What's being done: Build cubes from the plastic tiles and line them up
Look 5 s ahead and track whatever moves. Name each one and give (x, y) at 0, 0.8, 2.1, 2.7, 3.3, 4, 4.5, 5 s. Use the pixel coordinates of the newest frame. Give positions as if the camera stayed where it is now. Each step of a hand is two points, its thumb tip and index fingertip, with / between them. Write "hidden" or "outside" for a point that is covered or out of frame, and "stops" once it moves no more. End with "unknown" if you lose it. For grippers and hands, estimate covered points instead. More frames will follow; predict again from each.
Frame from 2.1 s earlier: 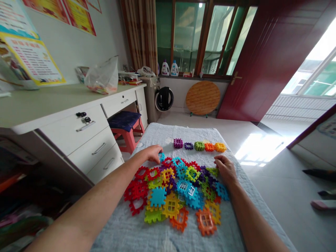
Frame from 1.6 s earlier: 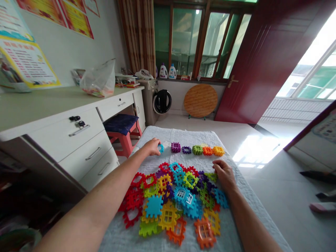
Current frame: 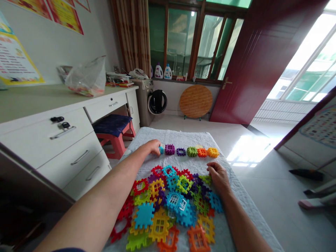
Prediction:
light blue cut-out tile: (169, 171) (169, 171) (168, 167) (151, 196) (150, 200) (143, 207) (142, 218) (142, 218)
left hand: (157, 156)/(158, 154) (157, 155)/(159, 152) (163, 176)/(165, 172) (138, 209)/(155, 197) (152, 207)/(157, 187) (140, 224)/(155, 196) (138, 237)/(153, 211) (142, 240)/(152, 209)

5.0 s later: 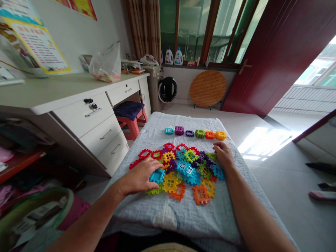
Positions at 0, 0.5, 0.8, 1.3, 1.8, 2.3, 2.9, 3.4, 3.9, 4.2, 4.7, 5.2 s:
light blue cut-out tile: (157, 176) (157, 175) (157, 175) (157, 172) (159, 165) (159, 150) (168, 129) (171, 128) stops
solid light blue tile: hidden hidden hidden (158, 175) (160, 167) (160, 152) (168, 131) hidden hidden hidden hidden hidden
left hand: (158, 186)/(165, 169) (155, 184)/(164, 170) (156, 187)/(164, 170) (157, 184)/(163, 169) (161, 177)/(164, 160) (163, 159)/(164, 146) (168, 136)/(168, 127) (169, 135)/(169, 131) stops

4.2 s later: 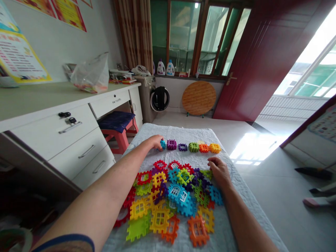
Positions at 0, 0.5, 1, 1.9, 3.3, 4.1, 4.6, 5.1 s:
red window tile: (174, 166) (174, 166) (174, 166) (174, 166) (175, 166) (170, 181) (162, 182) (165, 180)
red window tile: (186, 169) (186, 169) (186, 169) (186, 169) (191, 168) (189, 174) (169, 178) (168, 179)
left hand: (161, 151)/(163, 144) (161, 152)/(163, 146) (162, 151)/(164, 145) (162, 150)/(165, 137) (174, 171)/(177, 166) (172, 175)/(177, 172) (168, 196)/(167, 162) (169, 189)/(169, 168)
right hand: (210, 163)/(208, 161) (210, 163)/(208, 161) (210, 163)/(208, 161) (210, 162)/(208, 161) (196, 168)/(192, 164) (193, 181)/(188, 174) (173, 186)/(168, 172) (173, 187)/(170, 169)

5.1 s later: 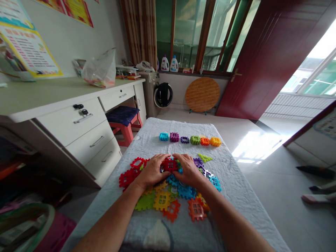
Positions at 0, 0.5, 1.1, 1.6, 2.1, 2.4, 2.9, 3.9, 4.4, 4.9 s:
red window tile: (168, 166) (168, 165) (169, 163) (169, 164) (169, 165) (169, 165) (152, 147) (154, 136) stops
red window tile: (171, 165) (170, 164) (170, 163) (170, 163) (170, 164) (169, 165) (153, 146) (154, 135) stops
left hand: (171, 173)/(172, 155) (174, 172)/(172, 157) (174, 170)/(172, 155) (175, 172)/(173, 156) (174, 172)/(173, 157) (174, 174)/(173, 157) (157, 153)/(155, 142) (152, 141)/(156, 137) (151, 140)/(154, 138) (151, 143)/(153, 132)
right hand: (175, 172)/(172, 156) (174, 171)/(173, 155) (175, 170)/(173, 154) (174, 169)/(172, 154) (174, 170)/(173, 154) (174, 170)/(173, 154) (184, 160)/(185, 147) (188, 160)/(185, 153) (194, 154)/(192, 147) (209, 156)/(209, 152)

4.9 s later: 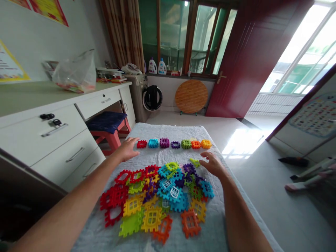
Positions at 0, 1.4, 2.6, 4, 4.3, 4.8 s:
left hand: (138, 152)/(140, 139) (134, 170)/(138, 165) (133, 168)/(137, 165) (137, 170)/(140, 168) (139, 172)/(142, 169) (148, 171)/(150, 165)
right hand: (201, 160)/(200, 156) (180, 174)/(179, 175) (175, 173)/(173, 171) (175, 170)/(170, 158) (173, 173)/(169, 158) (172, 173)/(169, 156)

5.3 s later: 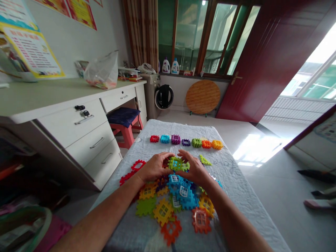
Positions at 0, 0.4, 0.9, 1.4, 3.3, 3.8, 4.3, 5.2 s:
lime green window tile: (176, 164) (176, 164) (171, 161) (146, 149) hidden (145, 138) stops
light blue window tile: hidden hidden (176, 166) (176, 166) (176, 166) (176, 166) (181, 162) (177, 172)
left hand: (176, 172)/(178, 156) (177, 173)/(179, 155) (168, 167)/(169, 158) (142, 157)/(146, 146) unknown
right hand: (177, 172)/(178, 151) (176, 173)/(178, 154) (179, 171)/(180, 150) (192, 158)/(193, 146) (197, 157)/(195, 149) (182, 167)/(181, 163) (185, 168)/(181, 158) (181, 165)/(178, 165)

